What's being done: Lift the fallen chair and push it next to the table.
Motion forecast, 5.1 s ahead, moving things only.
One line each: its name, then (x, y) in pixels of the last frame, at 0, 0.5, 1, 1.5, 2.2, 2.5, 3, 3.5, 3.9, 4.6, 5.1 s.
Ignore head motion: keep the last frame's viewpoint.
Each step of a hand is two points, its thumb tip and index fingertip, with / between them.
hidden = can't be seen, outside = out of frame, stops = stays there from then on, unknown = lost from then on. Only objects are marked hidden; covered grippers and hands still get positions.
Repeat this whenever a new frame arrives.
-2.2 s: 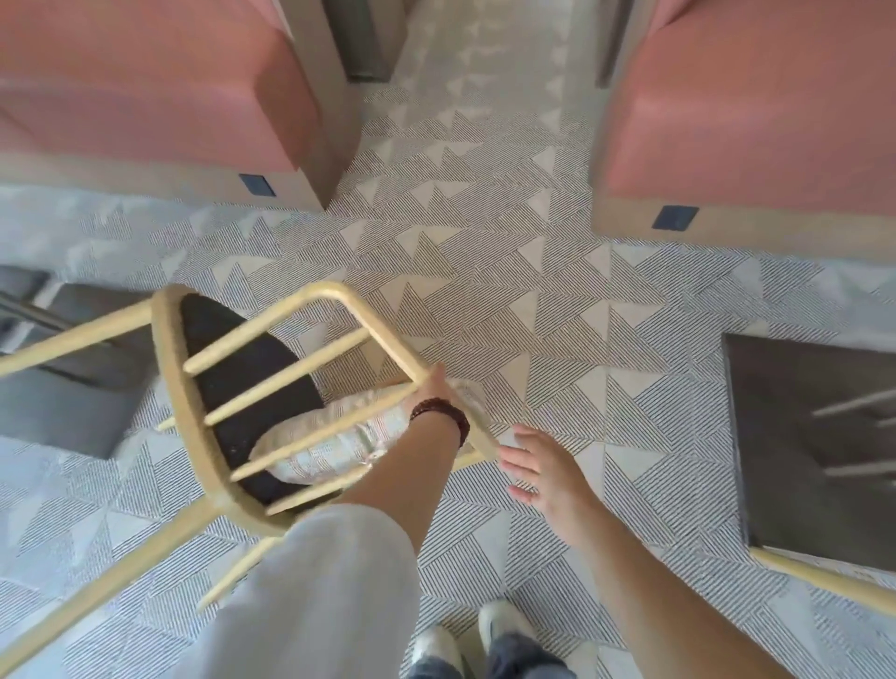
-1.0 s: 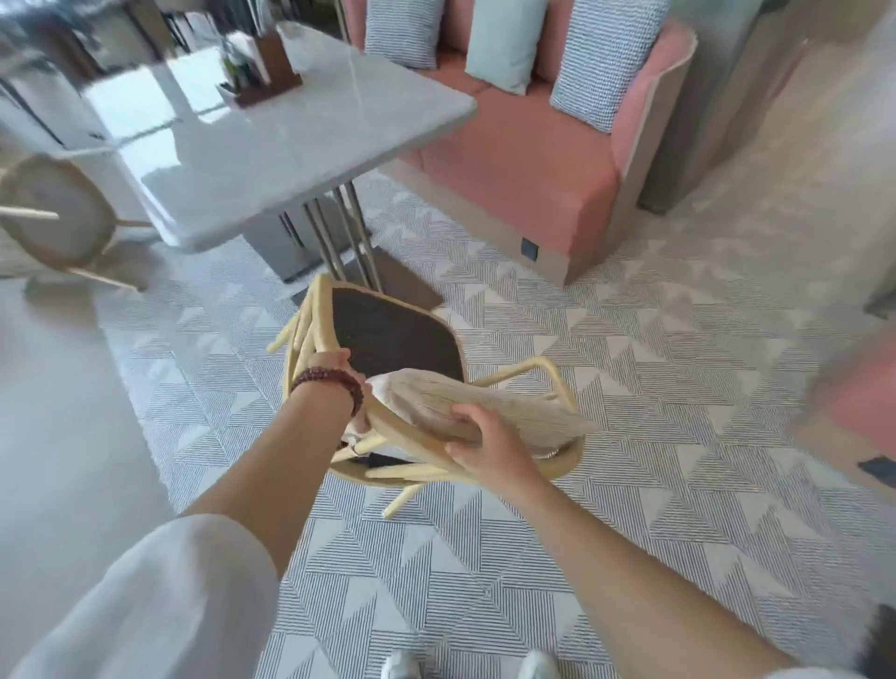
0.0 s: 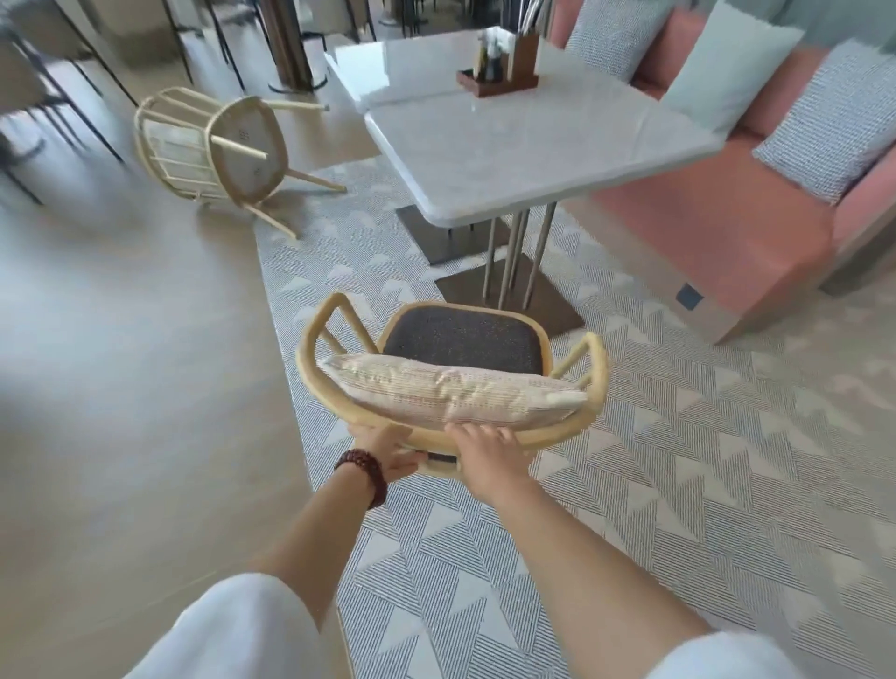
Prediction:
wooden spindle-back chair with cushion: (459, 381) (439, 383) (408, 338) (370, 266) (316, 246) (271, 230) (471, 310) stops
left hand: (413, 435)/(398, 431) (405, 432)/(371, 429) (338, 377)/(319, 359) (294, 282)/(284, 269) (248, 241)/(252, 236) (200, 202)/(214, 196) (71, 153)/(86, 143) outside/(8, 112) outside outside outside
right hand: (467, 454)/(448, 418) (524, 429)/(575, 431) (459, 384)/(495, 380) (399, 307)/(433, 315) (327, 274)/(373, 281) (253, 210)/(296, 204) (122, 147)/(140, 151) (68, 109)/(77, 116) (34, 68)/(40, 76) outside (21, 31)/(28, 40)

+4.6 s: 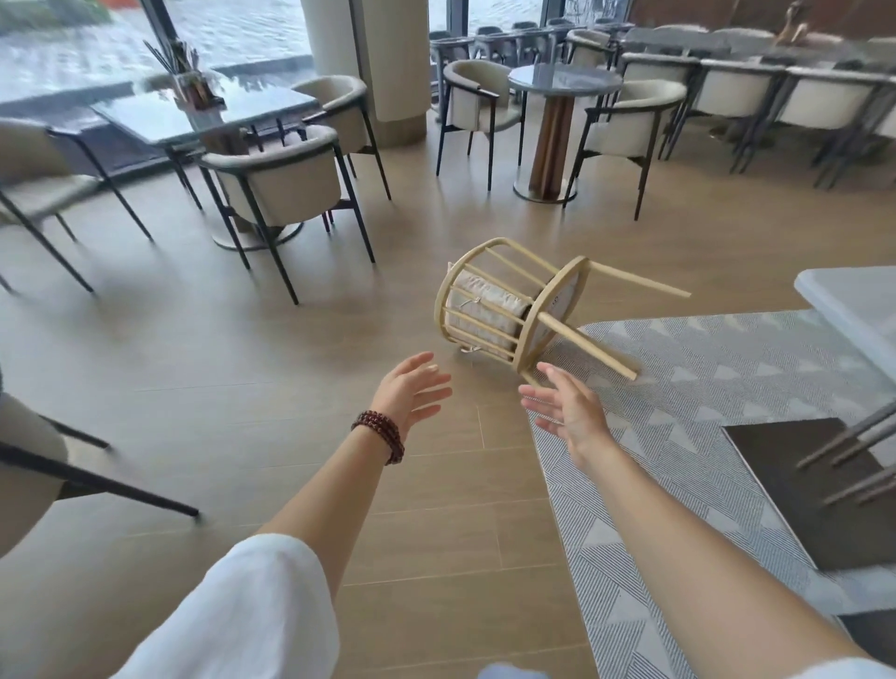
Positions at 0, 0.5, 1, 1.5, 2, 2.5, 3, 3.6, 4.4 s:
wooden spindle-back chair with cushion: (521, 308) (521, 308) (521, 308) (521, 308) (533, 297) (540, 310) (566, 291) (609, 305) (682, 398)
left hand: (436, 366)/(438, 354) (425, 270)/(428, 267) (416, 219)/(418, 221) (422, 226)/(424, 230) (435, 271)/(436, 277) (456, 276)/(458, 288) (506, 251)/(509, 252) (541, 263)/(544, 274) (604, 299)/(599, 301)
right hand: (546, 370)/(534, 364) (497, 268)/(491, 272) (473, 216)/(470, 221) (459, 220)/(458, 221) (462, 247)/(467, 258) (469, 261)/(467, 262) (540, 222)/(540, 224) (598, 238)/(595, 241) (661, 369)/(658, 368)

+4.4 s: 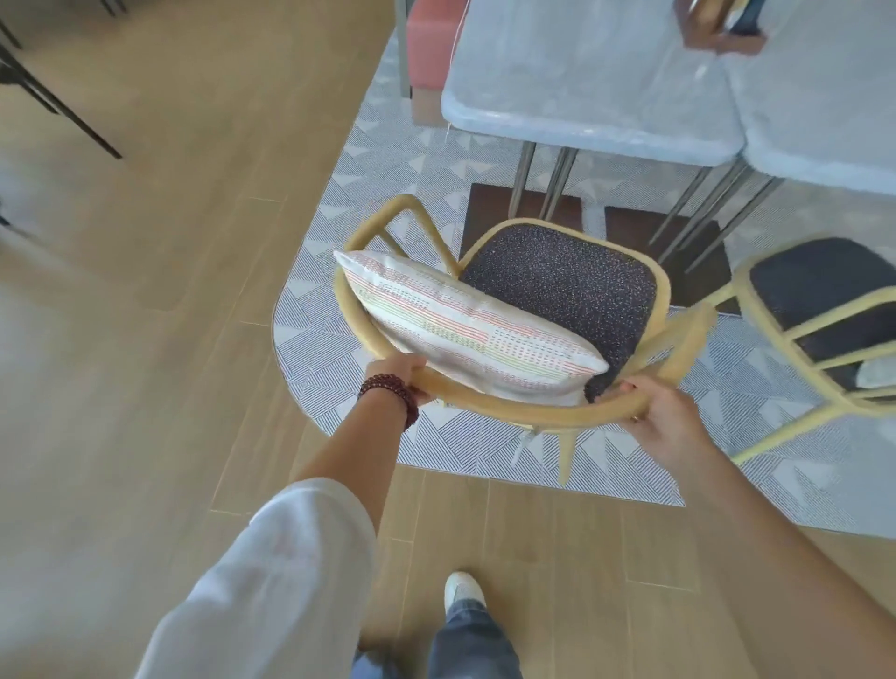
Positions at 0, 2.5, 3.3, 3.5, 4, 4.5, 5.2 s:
wooden spindle-back chair with cushion: (518, 322) (533, 308) (532, 302) (533, 281) (543, 273) (545, 269) (520, 268)
left hand: (426, 367)/(412, 370) (490, 308)/(491, 303) (512, 303)/(506, 300) (516, 270)/(511, 269) (535, 263)/(532, 262) (556, 252)/(555, 290) outside
right hand: (617, 378)/(628, 387) (636, 340)/(642, 338) (621, 322)/(632, 318) (621, 289)/(627, 285) (639, 277)/(642, 276) (694, 275)/(680, 292) outside

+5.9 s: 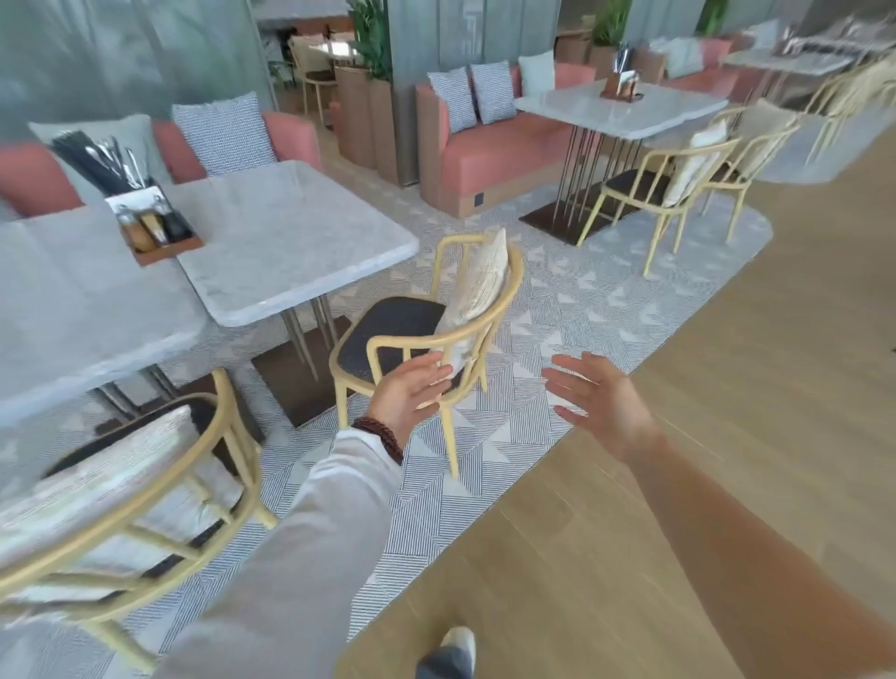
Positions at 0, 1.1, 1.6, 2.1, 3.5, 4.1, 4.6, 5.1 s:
wooden spindle-back chair with cushion: (427, 336) (439, 323) (437, 325) (438, 322) (408, 336) (415, 321) (421, 306) (439, 276)
left hand: (438, 368)/(447, 355) (483, 295)/(486, 314) (491, 303)/(488, 322) (474, 315)/(473, 322) (386, 366)/(382, 362) unknown
right hand: (578, 358)/(549, 359) (536, 251)/(528, 256) (530, 263)/(526, 265) (512, 275)/(507, 281) (474, 311)/(470, 316) unknown

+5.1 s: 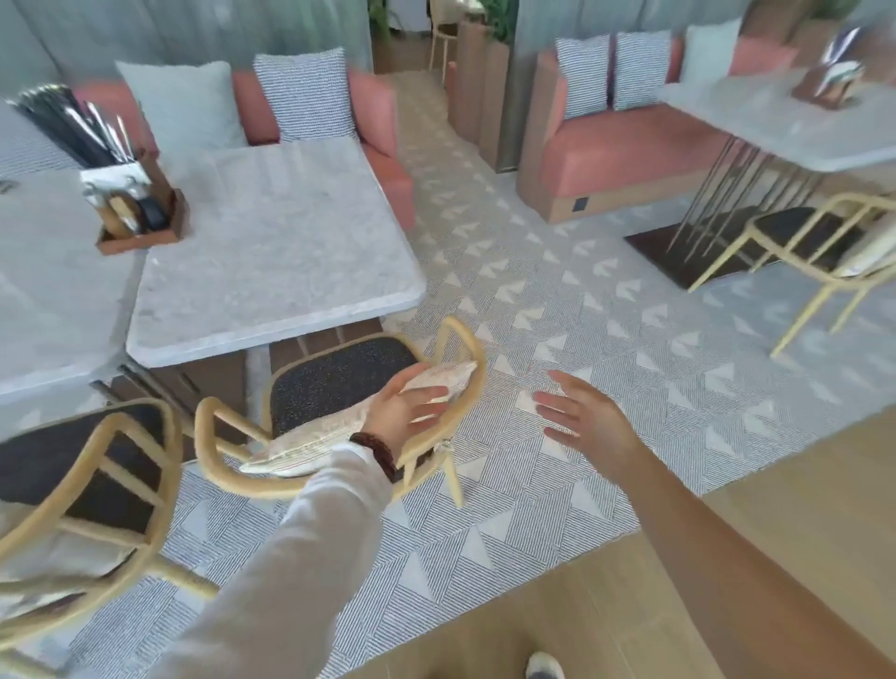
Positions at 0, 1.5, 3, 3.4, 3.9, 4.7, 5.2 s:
left hand: (438, 397)/(435, 366) outside outside outside outside outside outside
right hand: (560, 387)/(548, 375) outside outside outside outside outside outside

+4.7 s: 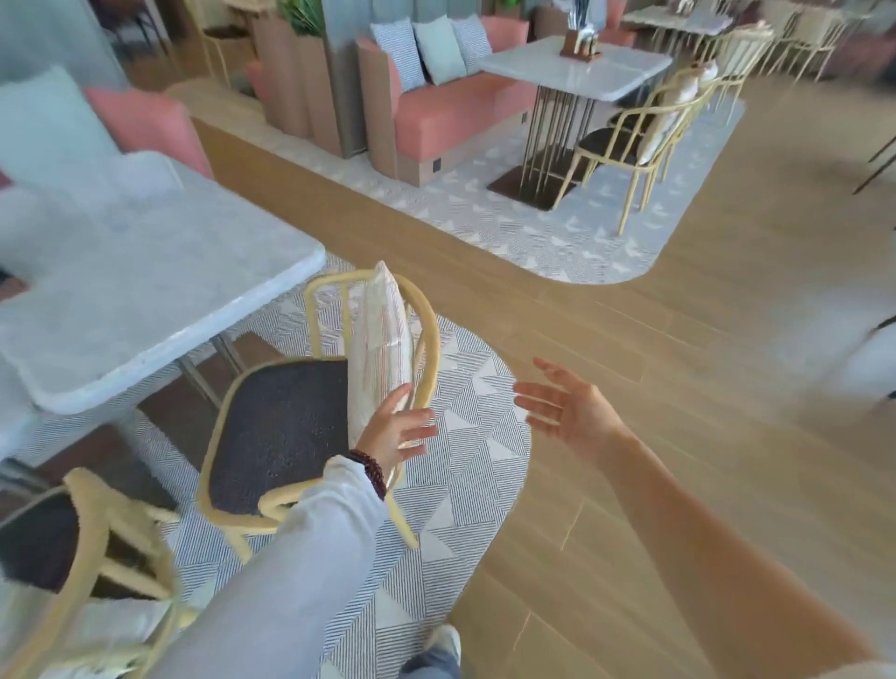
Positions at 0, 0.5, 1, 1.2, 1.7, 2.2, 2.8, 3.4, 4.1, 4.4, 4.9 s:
wooden spindle-back chair with cushion: (322, 413) (322, 413) (335, 410) (331, 411) (327, 419) (301, 417) (289, 422) (283, 409) (283, 409) (283, 409) hidden
left hand: (431, 413)/(421, 385) (399, 358)/(389, 343) (442, 361)/(414, 357) (434, 387)/(412, 373) (430, 424)/(408, 397) (320, 458)/(309, 435) (296, 446)/(285, 439) (403, 308)/(385, 287) (626, 166)/(611, 154) (685, 142)/(676, 135) (721, 105)/(716, 99)
right hand: (546, 371)/(531, 361) (456, 293)/(443, 291) (447, 328)/(417, 326) (439, 332)/(418, 337) (437, 349)/(424, 345) (402, 377)/(375, 367) (376, 386)/(349, 375) (471, 258)/(457, 230) (695, 165)/(694, 144) (750, 152)/(752, 135) (775, 120)/(787, 104)

